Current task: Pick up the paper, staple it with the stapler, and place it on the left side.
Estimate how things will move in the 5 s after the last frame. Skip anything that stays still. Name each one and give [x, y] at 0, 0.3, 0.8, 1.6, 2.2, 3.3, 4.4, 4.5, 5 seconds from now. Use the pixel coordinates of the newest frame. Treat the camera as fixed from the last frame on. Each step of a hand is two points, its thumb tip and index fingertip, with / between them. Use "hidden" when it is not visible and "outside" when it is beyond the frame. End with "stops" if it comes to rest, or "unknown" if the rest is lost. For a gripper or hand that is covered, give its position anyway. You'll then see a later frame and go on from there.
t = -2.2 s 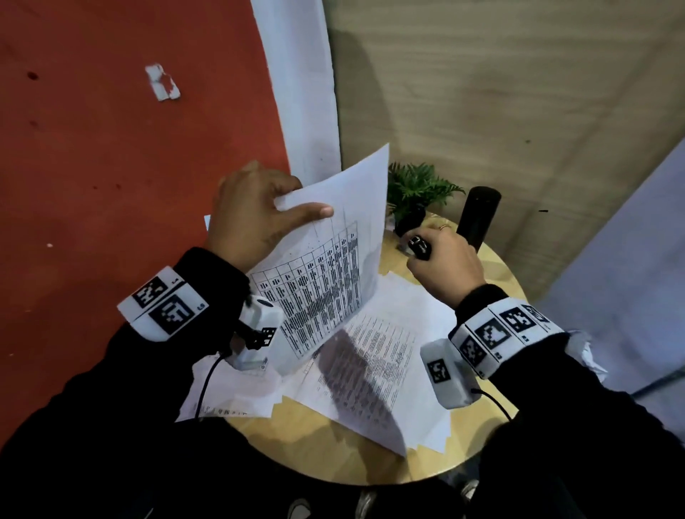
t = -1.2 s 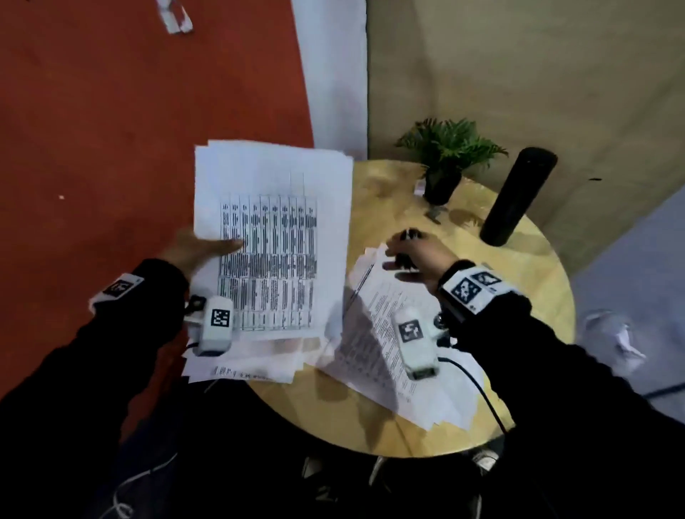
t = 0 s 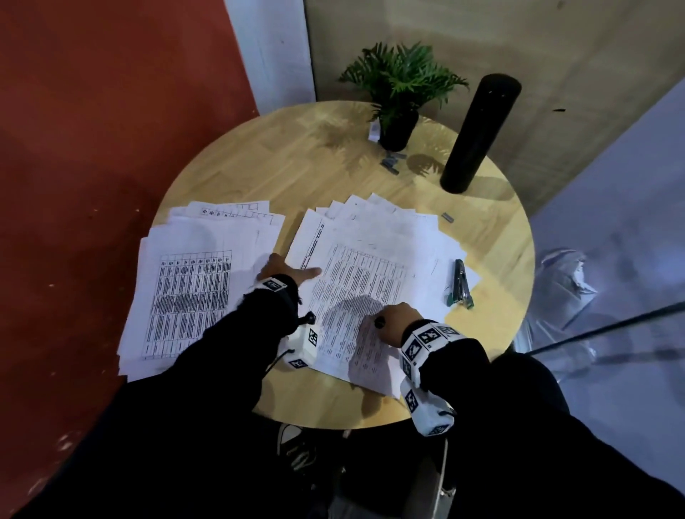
black staple remover: [381, 322] [383, 317] [453, 200] [500, 172] [587, 96] [382, 179] [383, 173] [383, 173] [408, 154]
printed sheets with header and table: [353, 297] [350, 297] [328, 194] [360, 203] [306, 254] [329, 462] [325, 439] [325, 455] [356, 517]
left hand: [323, 268]/[277, 258] [308, 282]/[275, 268] [268, 225]/[261, 204] [306, 110]/[254, 71] [258, 69]/[215, 140] [371, 43]/[298, 154] [382, 51]/[295, 161] [383, 40]/[300, 163] [322, 173]/[340, 179]
right hand: [384, 326]/[391, 331] [380, 322]/[390, 335] [429, 189]/[448, 167] [450, 155]/[472, 162] [509, 40]/[532, 94] [327, 240]/[334, 111] [321, 219]/[326, 130] [321, 214]/[325, 123] [334, 222]/[357, 77]

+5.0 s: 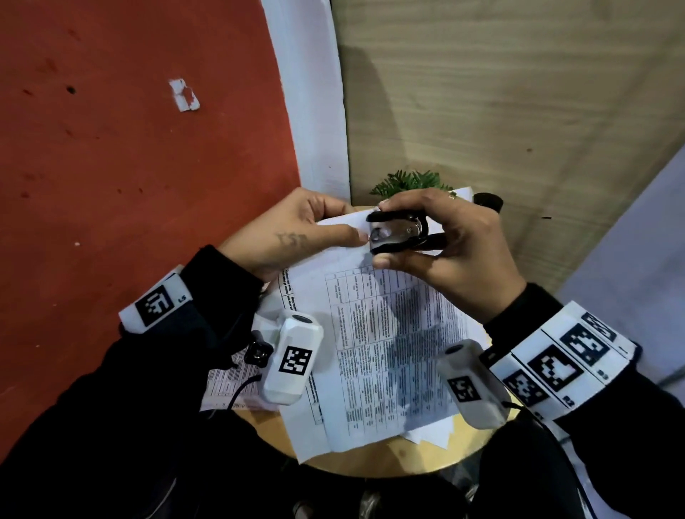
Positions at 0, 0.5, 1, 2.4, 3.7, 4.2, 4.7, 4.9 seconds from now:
black staple remover: [399, 231] [419, 226] [411, 232] [398, 248] [410, 284] [408, 289] [440, 208] [445, 208]
printed sheets with header and table: [375, 332] [367, 311] [369, 333] [369, 334] [388, 330] [399, 362] [388, 299] [374, 283]
left hand: [363, 240]/[372, 240] [369, 233]/[381, 241] [368, 231]/[365, 240] [385, 228]/[392, 241] [381, 246]/[397, 247] [393, 258]/[399, 254] [395, 225]/[388, 222] [395, 222]/[392, 218]
right hand: [369, 255]/[380, 204] [396, 253]/[403, 235] [369, 231]/[390, 221] [383, 241]/[385, 222] [403, 242]/[382, 244] [395, 251]/[381, 251] [392, 230]/[410, 223] [391, 238]/[414, 226]

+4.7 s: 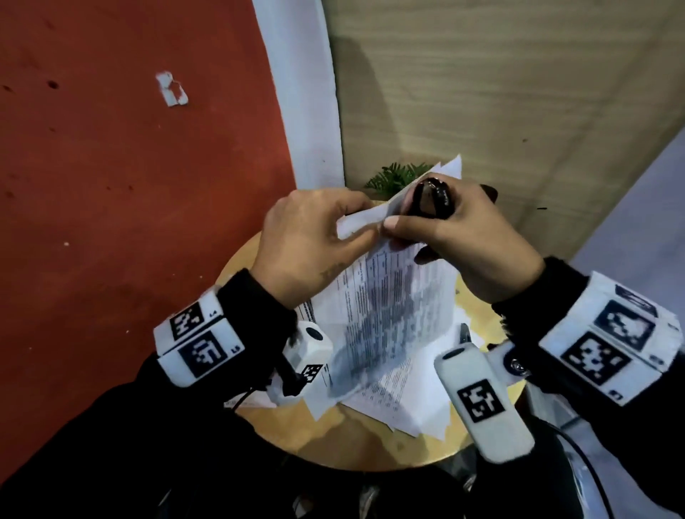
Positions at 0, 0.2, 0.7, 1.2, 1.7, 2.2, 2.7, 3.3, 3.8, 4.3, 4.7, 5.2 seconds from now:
black staple remover: [431, 200] [437, 201] [437, 222] [416, 230] [425, 223] [430, 230] [396, 226] [415, 211] [435, 239] [397, 252] [406, 254] [403, 257]
printed sheets with header and table: [380, 294] [366, 278] [379, 291] [362, 293] [380, 284] [360, 279] [348, 284] [346, 313] [361, 306] [357, 329] [367, 346] [376, 359]
left hand: [385, 219]/[379, 216] [385, 216]/[383, 212] [368, 219]/[372, 237] [380, 231]/[376, 248] [378, 237]/[365, 266] [344, 227]/[342, 229] [347, 236]/[348, 222] [367, 244]/[336, 249] [360, 230]/[351, 250] [371, 234]/[341, 256] [386, 226]/[347, 256] [399, 229]/[357, 262]
right hand: [383, 224]/[401, 216] [383, 232]/[405, 220] [381, 236]/[410, 228] [365, 233]/[384, 230] [390, 229]/[403, 224] [422, 241]/[422, 229] [384, 226]/[372, 203] [379, 219]/[379, 214] [395, 274]/[415, 217] [369, 281]/[378, 225] [378, 281]/[385, 222] [382, 288]/[379, 234]

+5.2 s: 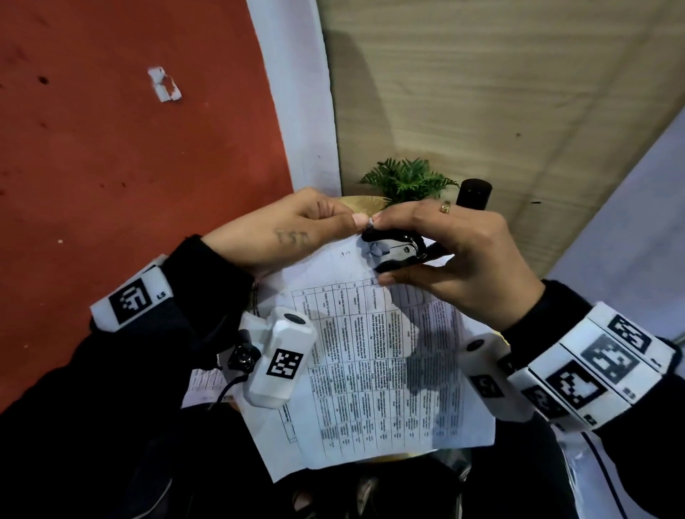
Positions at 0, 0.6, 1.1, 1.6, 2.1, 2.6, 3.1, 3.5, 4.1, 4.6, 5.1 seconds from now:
black staple remover: [395, 248] [398, 240] [406, 231] [412, 206] [483, 176] [460, 252] [388, 254] [424, 201] [368, 359] [383, 365] [400, 355]
printed sheets with header and table: [369, 348] [377, 341] [379, 314] [379, 302] [388, 271] [320, 255] [305, 263] [321, 206] [202, 328] [244, 335] [237, 337]
left hand: [391, 220]/[351, 254] [363, 230]/[364, 256] [373, 237]/[385, 232] [378, 209]/[365, 223] [356, 206]/[346, 214] [310, 191]/[298, 213] [310, 218]/[318, 193] [259, 208]/[246, 177] [176, 310]/[153, 321] [229, 301]/[192, 295] [358, 336]/[319, 314]
right hand: [375, 279]/[372, 225] [372, 259]/[377, 224] [376, 252]/[381, 207] [374, 230]/[392, 191] [427, 191]/[454, 163] [429, 256]/[444, 248] [383, 280]/[370, 247] [405, 232]/[406, 189] [359, 364]/[374, 358] [369, 360]/[387, 374] [392, 341]/[398, 360]

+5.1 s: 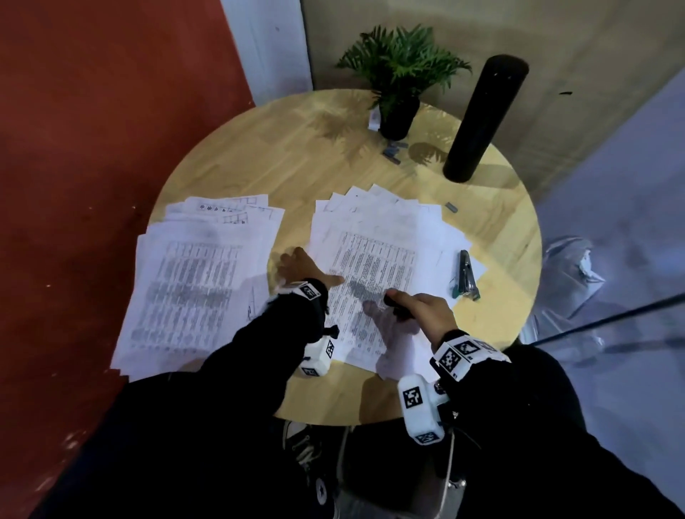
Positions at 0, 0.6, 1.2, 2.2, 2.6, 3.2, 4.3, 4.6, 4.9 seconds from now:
black staple remover: [397, 305] [401, 288] [412, 214] [517, 240] [584, 200] [508, 118] hidden [457, 171] [456, 177]
printed sheets with faint table: [364, 287] [360, 277] [321, 170] hidden hidden hidden hidden hidden hidden
left hand: [344, 279]/[295, 254] [321, 255]/[311, 250] [264, 184]/[256, 167] [178, 49]/[132, 4] [223, 105]/[253, 116] unknown
right hand: [387, 290]/[393, 309] [394, 273]/[395, 288] [403, 197]/[406, 209] [615, 272]/[468, 192] [567, 189]/[564, 154] unknown

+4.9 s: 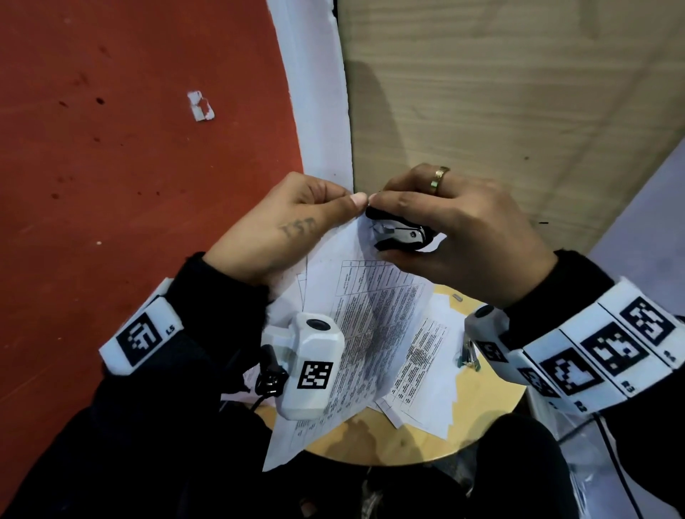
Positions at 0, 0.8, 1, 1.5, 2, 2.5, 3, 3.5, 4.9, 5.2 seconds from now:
black staple remover: [399, 230] [400, 229] [406, 229] [456, 288] [394, 346] [434, 260] [424, 253] [435, 225] [443, 227] [410, 225]
printed sheets with faint table: [359, 319] [361, 321] [362, 311] [398, 358] [393, 334] [374, 270] [356, 254] [372, 263] [372, 310] [371, 295]
left hand: [377, 194]/[360, 229] [373, 199]/[367, 229] [378, 204]/[378, 229] [373, 319]/[372, 311] [401, 322]/[397, 311] [340, 250]/[337, 232] [350, 218]/[315, 162] [361, 203]/[354, 213] [369, 214]/[354, 233] [364, 204]/[352, 238]
right hand: [380, 244]/[369, 203] [379, 244]/[380, 210] [379, 232]/[380, 208] [430, 298]/[444, 275] [375, 350]/[386, 332] [407, 276]/[420, 246] [396, 279]/[403, 238] [401, 247]/[411, 207] [410, 229]/[413, 226] [362, 222]/[367, 222]

